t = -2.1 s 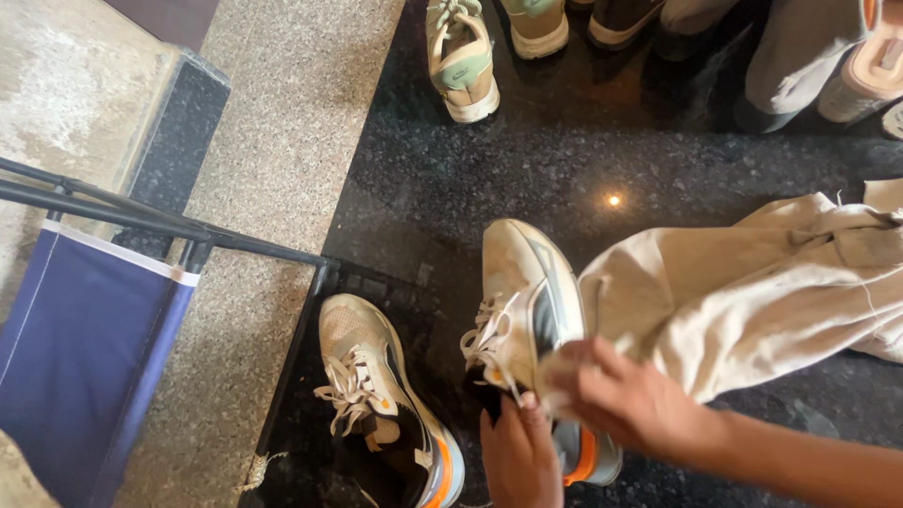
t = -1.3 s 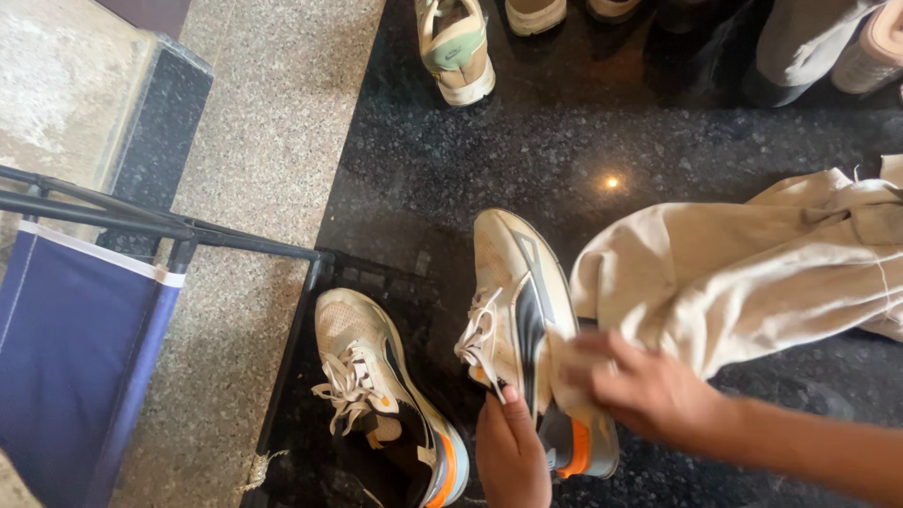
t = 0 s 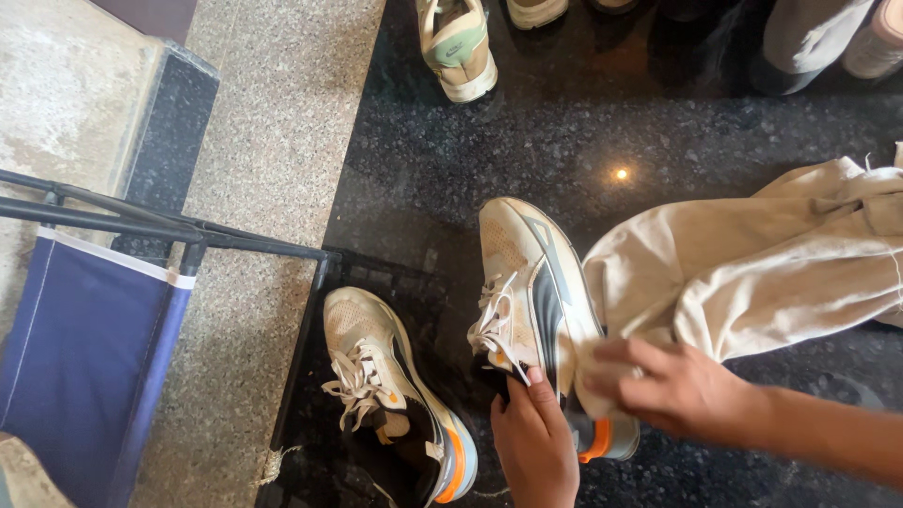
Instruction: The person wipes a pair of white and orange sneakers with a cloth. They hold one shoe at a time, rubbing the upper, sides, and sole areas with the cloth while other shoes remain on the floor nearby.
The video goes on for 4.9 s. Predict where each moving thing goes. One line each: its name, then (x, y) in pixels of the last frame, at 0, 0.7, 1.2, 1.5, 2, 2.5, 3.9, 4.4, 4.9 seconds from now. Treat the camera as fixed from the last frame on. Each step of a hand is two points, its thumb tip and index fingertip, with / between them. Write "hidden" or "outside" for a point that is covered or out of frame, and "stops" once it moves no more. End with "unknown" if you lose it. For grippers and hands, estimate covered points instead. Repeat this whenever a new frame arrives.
white and orange sneaker: (543, 322) (546, 325) (548, 323) (554, 325) (548, 321) (547, 320) (563, 306) (563, 308) (555, 307)
cream cloth: (748, 275) (760, 277) (763, 277) (782, 267) (767, 275) (778, 264) (803, 265) (809, 261) (807, 258)
left hand: (537, 373)/(543, 373) (542, 369)/(552, 377) (552, 362)/(552, 363) (549, 363)/(553, 361) (547, 361)/(548, 355) (551, 359)/(551, 348) (570, 340)/(572, 333) (569, 340)/(579, 348) (554, 343)/(570, 338)
right hand: (618, 403)/(594, 377) (619, 392)/(598, 392) (622, 440)/(598, 427) (581, 336)/(571, 310) (619, 416)/(596, 411) (581, 360)/(574, 322) (623, 435)/(603, 413) (618, 407)/(601, 405) (603, 374)/(582, 369)

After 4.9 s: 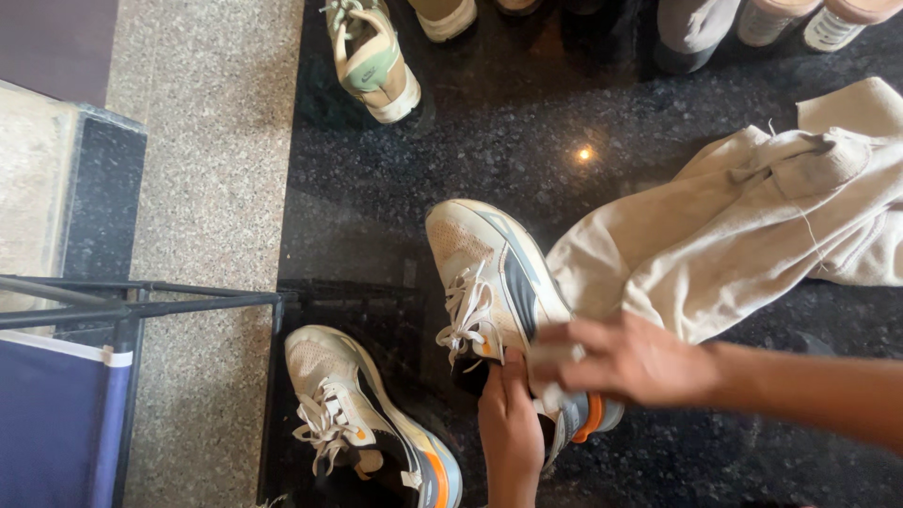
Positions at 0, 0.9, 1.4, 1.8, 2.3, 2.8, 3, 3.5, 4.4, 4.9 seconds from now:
cream cloth: (734, 229) (719, 216) (726, 218) (729, 217) (731, 219) (732, 214) (733, 214) (736, 208) (723, 210) (722, 211)
left hand: (509, 352)/(528, 340) (515, 349)/(532, 337) (518, 346)/(531, 335) (512, 347)/(536, 350) (514, 344)/(535, 340) (511, 345)/(526, 333) (514, 343)/(531, 334) (508, 343)/(528, 336) (515, 339)/(536, 359) (524, 347)/(538, 334)
right hand: (563, 373)/(539, 373) (544, 292)/(531, 265) (545, 293)/(527, 266) (560, 333)/(538, 303) (556, 322)/(540, 307) (551, 321)/(529, 314) (546, 289)/(525, 276) (535, 284)/(522, 273) (543, 302)/(500, 300) (527, 315)/(504, 309)

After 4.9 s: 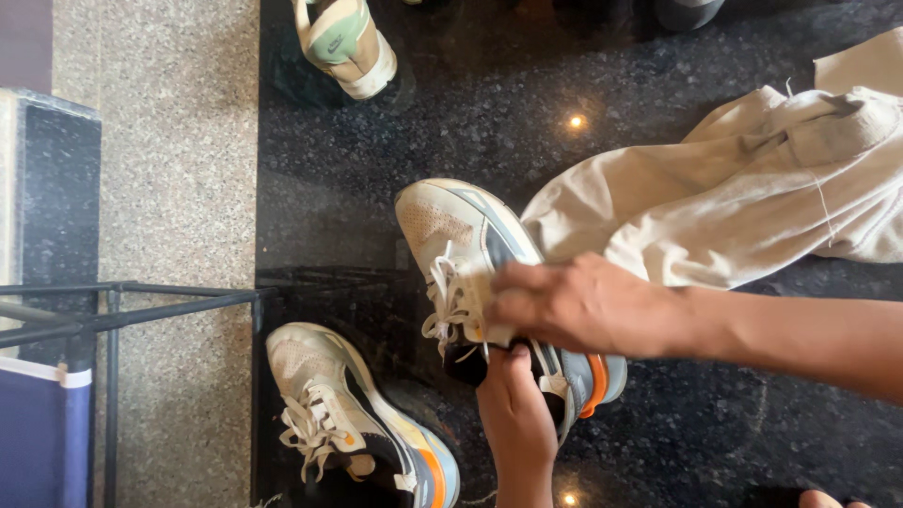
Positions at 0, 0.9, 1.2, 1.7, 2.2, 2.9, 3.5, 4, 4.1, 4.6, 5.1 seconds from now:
white and orange sneaker: (494, 296) (498, 296) (493, 293) (472, 304) (478, 309) (490, 324) (553, 429) (498, 456) (469, 444) (462, 500) (548, 502)
cream cloth: (727, 195) (738, 193) (749, 198) (742, 206) (757, 203) (841, 233) outside outside outside (870, 348) outside
left hand: (515, 347)/(530, 330) (527, 347)/(537, 337) (518, 343)/(525, 332) (485, 357)/(492, 336) (481, 361)/(489, 342) (593, 387)/(549, 369) (479, 496)/(521, 364) outside/(472, 388) outside/(463, 385) outside/(474, 443) outside/(428, 495)
right hand: (516, 316)/(491, 311) (491, 283)/(474, 257) (546, 361)/(527, 337) (575, 387)/(553, 372) (542, 322)/(529, 292) (614, 372)/(598, 334) (617, 432)/(611, 384) (569, 443)/(556, 385) (530, 476)/(501, 422) (509, 446)/(506, 410) outside

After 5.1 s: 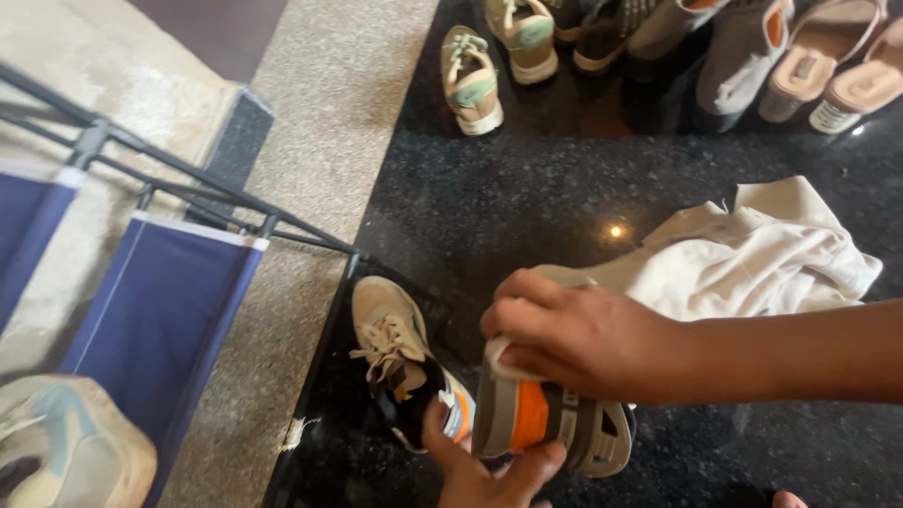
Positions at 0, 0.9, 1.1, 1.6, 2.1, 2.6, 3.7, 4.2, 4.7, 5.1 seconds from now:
white and orange sneaker: (547, 412) (539, 367) (534, 383) (459, 432) (450, 435) (453, 433) (455, 438) (464, 427) (456, 418) (452, 419)
cream cloth: (734, 268) (681, 340) (664, 319) (679, 312) (654, 329) (660, 323) (657, 327) (664, 327) (653, 332) (648, 334)
left hand: (543, 442)/(448, 418) (540, 373)/(464, 301) (526, 398)/(467, 315) (437, 402)/(358, 434) (450, 434)/(370, 414) (440, 433)/(407, 421) (458, 441)/(409, 411) (438, 421)/(396, 406) (432, 417)/(397, 407) (427, 413)/(395, 404)
right hand: (501, 366)/(489, 332) (483, 290)/(484, 267) (487, 357)/(484, 313) (485, 365)/(488, 345) (491, 383)/(495, 356) (502, 370)/(501, 356) (495, 378)/(506, 363) (535, 352)/(553, 350) (493, 401)/(497, 379) (492, 401)/(499, 380)

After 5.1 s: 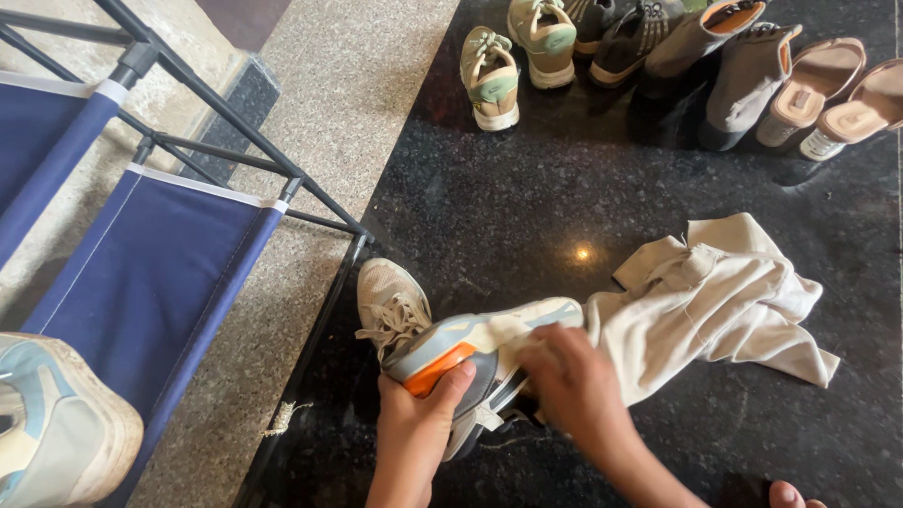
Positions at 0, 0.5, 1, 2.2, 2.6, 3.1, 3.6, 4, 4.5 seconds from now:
white and orange sneaker: (487, 367) (488, 364) (480, 355) (479, 357) (487, 362) (498, 366) (506, 370) (493, 372) (498, 365)
left hand: (468, 355)/(426, 349) (454, 352)/(416, 368) (442, 341)/(391, 372) (440, 363)/(388, 392) (449, 374)/(399, 378) (467, 374)/(399, 371) (480, 375)/(407, 363) (480, 372)/(403, 360) (470, 374)/(397, 373)
right hand: (526, 356)/(532, 338) (570, 325)/(575, 316) (525, 367)/(530, 353) (546, 296)/(552, 289) (558, 287)/(559, 277) (561, 280)/(572, 277) (568, 294)/(578, 292) (512, 332)/(519, 317) (574, 295)/(579, 287)

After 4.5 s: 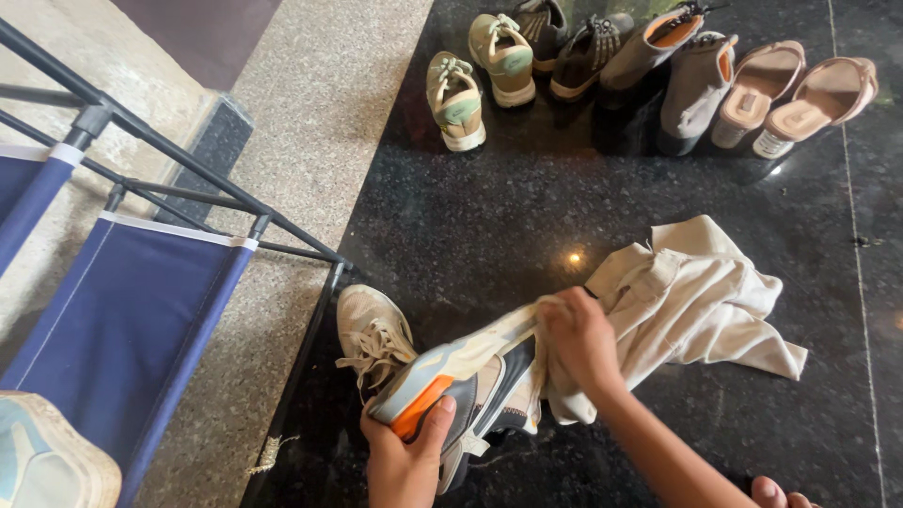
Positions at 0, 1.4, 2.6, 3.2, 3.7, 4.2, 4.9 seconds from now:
white and orange sneaker: (477, 381) (511, 328) (483, 362) (472, 376) (469, 395) (459, 373) (449, 364)
cream cloth: (670, 308) (674, 311) (657, 322) (653, 331) (658, 325) (649, 300) (621, 379)
left hand: (448, 392)/(378, 397) (528, 410)/(465, 354) (498, 354)/(446, 278) (463, 393)/(432, 312) (461, 415)/(436, 325) (465, 388)/(398, 280) (440, 334)/(418, 317)
right hand: (549, 307)/(553, 298) (532, 374)/(518, 265) (499, 298)/(486, 278) (480, 315)/(478, 306) (502, 334)/(500, 327) (682, 224)/(675, 203) (460, 344)/(454, 305)

